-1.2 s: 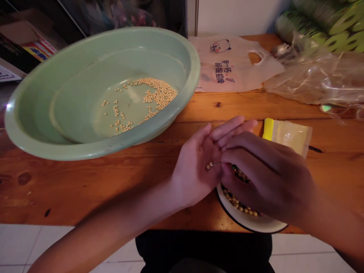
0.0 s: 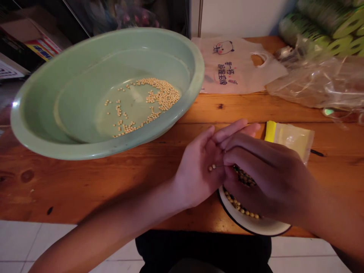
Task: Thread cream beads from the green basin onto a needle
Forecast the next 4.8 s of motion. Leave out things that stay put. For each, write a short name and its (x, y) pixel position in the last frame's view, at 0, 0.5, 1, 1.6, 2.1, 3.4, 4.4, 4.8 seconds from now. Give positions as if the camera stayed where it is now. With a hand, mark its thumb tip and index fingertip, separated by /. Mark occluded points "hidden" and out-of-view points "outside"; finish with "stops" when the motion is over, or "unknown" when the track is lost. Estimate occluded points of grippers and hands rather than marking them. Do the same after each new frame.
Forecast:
small cream bead: (214, 166) (213, 166) (212, 163) (210, 163) hidden (210, 162) (264, 144) (262, 155)
small cream bead: (210, 168) (209, 168) (208, 166) (207, 166) hidden (208, 165) (211, 160) (210, 160)
left hand: (221, 126)/(248, 120) (219, 128)/(247, 122) (215, 127)/(241, 119) (209, 132)/(234, 114) unknown
right hand: (229, 168)/(227, 173) (231, 167)/(234, 171) (232, 162)/(225, 166) (226, 164)/(226, 169) (224, 162)/(224, 167) (224, 164)/(221, 168) (261, 152)/(249, 137) (273, 146)/(283, 157)

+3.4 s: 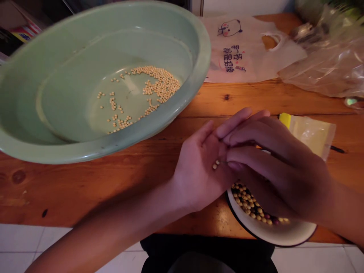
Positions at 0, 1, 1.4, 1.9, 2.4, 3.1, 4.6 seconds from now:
small cream bead: (218, 162) (298, 145) (291, 159) hidden hidden hidden hidden
small cream bead: (214, 166) (218, 160) (216, 159) (215, 158) (214, 160) stops
left hand: (220, 123)/(259, 105) (222, 123)/(252, 113) (221, 126)/(251, 113) (220, 123)/(247, 111) (219, 123)/(248, 112) (217, 123)/(248, 116) (223, 123)/(258, 110)
right hand: (234, 165)/(230, 170) (289, 154)/(277, 135) (307, 146)/(324, 163) (345, 139)/(337, 150) (251, 171)/(249, 178) (250, 156)/(245, 164) (239, 163)/(229, 165)

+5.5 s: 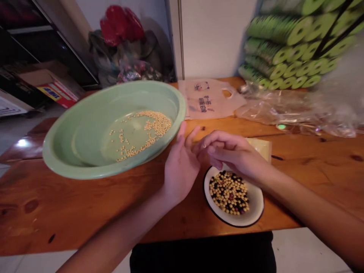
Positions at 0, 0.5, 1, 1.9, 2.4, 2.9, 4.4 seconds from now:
left hand: (183, 133)/(186, 121) (188, 133)/(194, 121) (189, 135)/(197, 124) (211, 149)/(212, 142) (212, 150)/(212, 160) (206, 143)/(209, 154) (223, 225)/(235, 228)
right hand: (207, 150)/(203, 149) (231, 146)/(228, 150) (241, 184)/(233, 186) (218, 156)/(212, 142) (212, 160)/(213, 150) (220, 162)/(217, 154) (261, 215)/(254, 222)

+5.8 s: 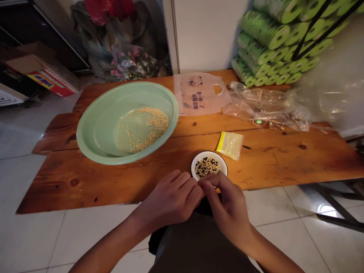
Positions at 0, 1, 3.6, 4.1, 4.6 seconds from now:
left hand: (198, 189)/(192, 197) (170, 215)/(168, 227) unknown
right hand: (205, 185)/(201, 190) (180, 202)/(181, 211) unknown

